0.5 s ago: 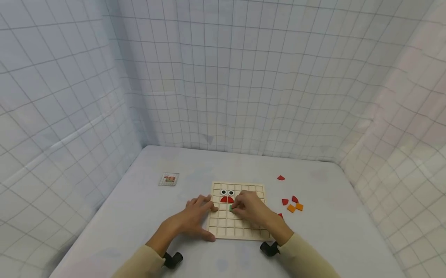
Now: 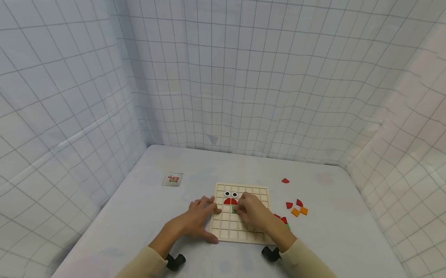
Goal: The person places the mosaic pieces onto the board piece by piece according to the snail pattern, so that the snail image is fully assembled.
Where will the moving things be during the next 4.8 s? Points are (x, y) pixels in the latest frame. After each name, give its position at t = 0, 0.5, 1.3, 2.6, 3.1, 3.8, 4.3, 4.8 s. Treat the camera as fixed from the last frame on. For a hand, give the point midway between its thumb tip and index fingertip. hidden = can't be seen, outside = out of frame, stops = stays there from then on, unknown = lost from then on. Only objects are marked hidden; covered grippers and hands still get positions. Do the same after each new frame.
red quarter-circle tile: (285, 181) (285, 181) (285, 181) (285, 181) (285, 182) (284, 183) (281, 187) (277, 186)
right hand: (229, 211) (229, 210) (227, 210) (242, 201) (270, 182) (275, 184) (272, 186) (266, 186)

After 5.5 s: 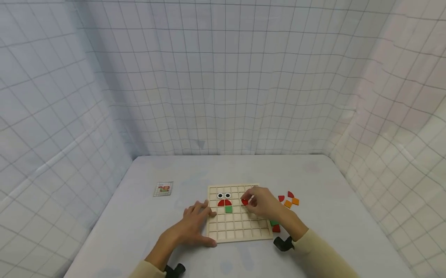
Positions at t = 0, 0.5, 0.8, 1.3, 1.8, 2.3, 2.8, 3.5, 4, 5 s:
red quarter-circle tile: (245, 202) (233, 217) stops
right hand: (237, 204) (226, 220) (224, 223) (222, 223) (221, 222) (221, 219) (224, 217) (263, 210) (272, 218) (273, 219)

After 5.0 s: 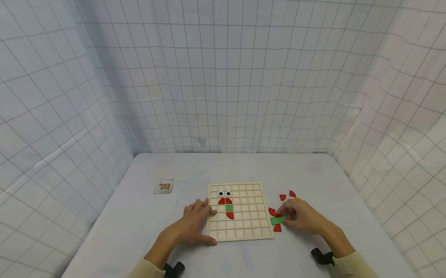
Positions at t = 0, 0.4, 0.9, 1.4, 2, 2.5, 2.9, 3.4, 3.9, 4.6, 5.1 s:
green square tile: (282, 219) (287, 218) (278, 217) (250, 217) (240, 217) stops
right hand: (274, 219) (277, 219) (269, 218) (242, 220) (233, 219) (233, 219) (228, 217) (229, 219) (235, 222) (257, 215) (268, 218)

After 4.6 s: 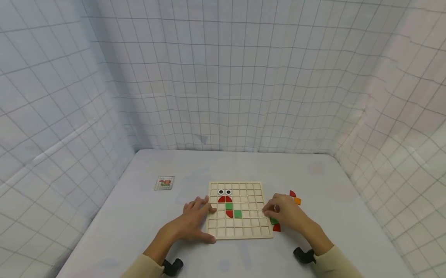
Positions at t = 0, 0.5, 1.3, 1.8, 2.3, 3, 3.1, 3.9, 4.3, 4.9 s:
green square tile: (274, 221) (274, 221) (274, 221) (274, 222) (274, 222) (275, 220) (275, 220) (266, 217) (257, 216) (248, 215)
right hand: (257, 214) (268, 218) (269, 221) (269, 225) (269, 224) (269, 222) (268, 222) (260, 218) (250, 217) (241, 217)

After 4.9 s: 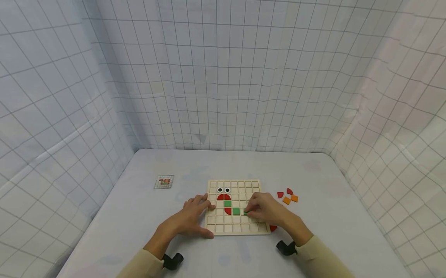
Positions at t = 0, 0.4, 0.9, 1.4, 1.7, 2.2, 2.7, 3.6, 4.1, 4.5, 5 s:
red quarter-circle tile: (272, 228) (272, 228) (272, 228) (272, 228) (272, 228) (272, 228) (272, 228) (272, 225) (273, 224) (273, 221) (272, 214)
right hand: (239, 215) (239, 215) (239, 214) (236, 214) (236, 214) (242, 213) (255, 216) (263, 227) (264, 226) (265, 223) (265, 215)

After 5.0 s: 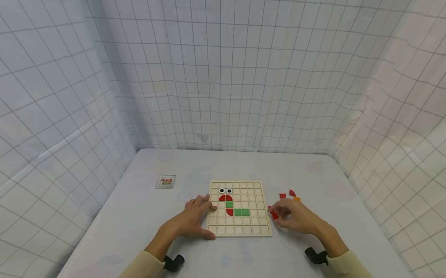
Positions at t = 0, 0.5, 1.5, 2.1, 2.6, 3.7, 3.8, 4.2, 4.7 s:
red quarter-circle tile: (275, 215) (270, 212) (256, 208) (253, 212) stops
right hand: (267, 217) (262, 214) (247, 208) (244, 209) (245, 211) (246, 213) (246, 213) (249, 209) (262, 201)

